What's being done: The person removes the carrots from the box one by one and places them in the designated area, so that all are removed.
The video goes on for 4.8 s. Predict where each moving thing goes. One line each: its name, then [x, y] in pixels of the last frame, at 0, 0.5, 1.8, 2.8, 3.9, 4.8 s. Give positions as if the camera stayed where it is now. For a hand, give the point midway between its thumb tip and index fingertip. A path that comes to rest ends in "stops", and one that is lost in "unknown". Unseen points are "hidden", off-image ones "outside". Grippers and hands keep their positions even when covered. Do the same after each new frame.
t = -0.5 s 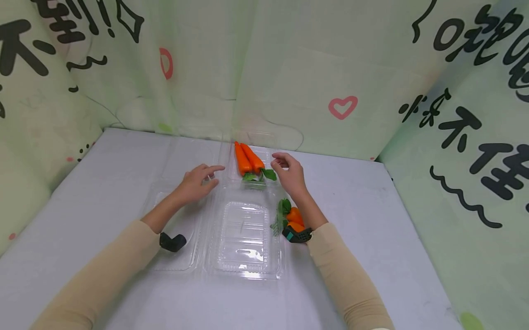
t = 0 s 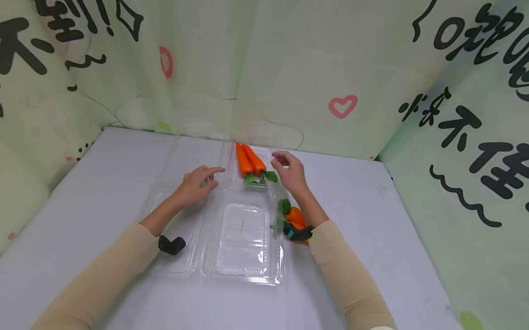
right hand: [279, 158] [276, 156] [263, 161] [261, 164] [262, 162] [264, 160]

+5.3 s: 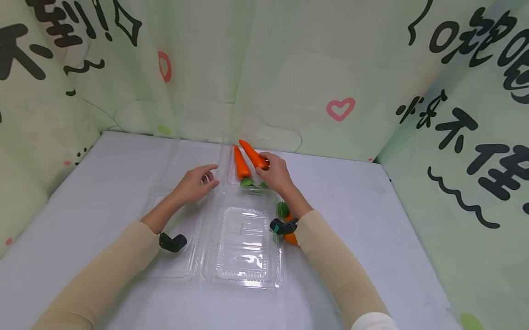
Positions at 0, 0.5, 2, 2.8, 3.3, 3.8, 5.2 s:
small orange carrot with green leaves: [255, 156] [258, 155] [273, 158] [281, 159] [286, 161] [293, 162] [297, 170]
right hand: [264, 162] [268, 162] [284, 163] [294, 165] [299, 166] [305, 168] [310, 174]

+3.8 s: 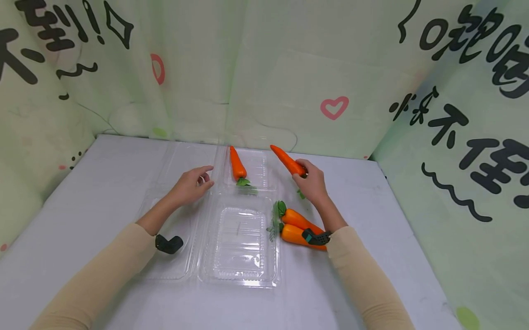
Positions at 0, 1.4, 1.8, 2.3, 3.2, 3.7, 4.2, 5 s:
right hand: [301, 167] [305, 173] [306, 173] [307, 172] [311, 172] [311, 179] [304, 200] [300, 219]

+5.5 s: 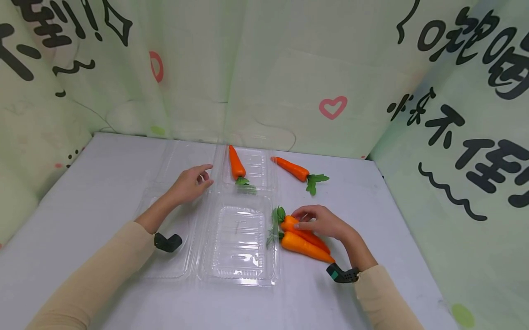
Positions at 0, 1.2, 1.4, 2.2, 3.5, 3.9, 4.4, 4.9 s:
right hand: [300, 221] [301, 194] [298, 190] [286, 179] [272, 174] [269, 173] [265, 172] [261, 172]

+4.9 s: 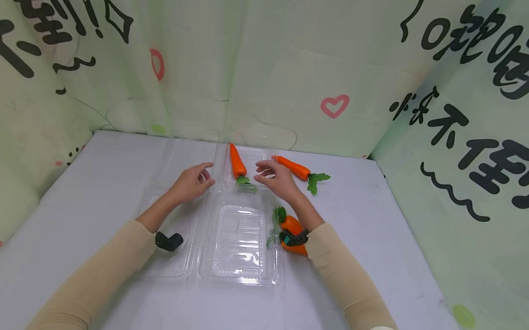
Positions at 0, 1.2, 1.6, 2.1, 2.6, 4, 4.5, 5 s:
right hand: [263, 171] [255, 168] [252, 168] [251, 167] [250, 167] stops

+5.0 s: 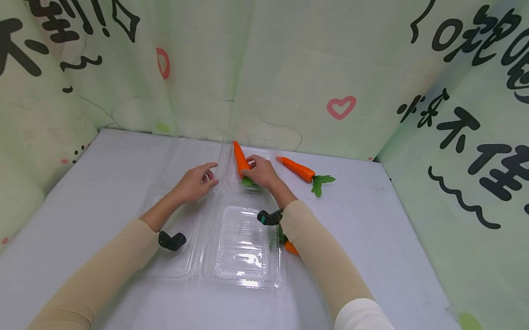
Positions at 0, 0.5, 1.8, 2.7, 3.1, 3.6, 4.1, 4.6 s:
small orange carrot with green leaves: [241, 159] [243, 157] [250, 155] [254, 155] [256, 155] [259, 157] [263, 159] [266, 163]
right hand: [251, 166] [254, 164] [262, 160] [268, 161] [271, 160] [276, 160] [280, 162] [283, 164]

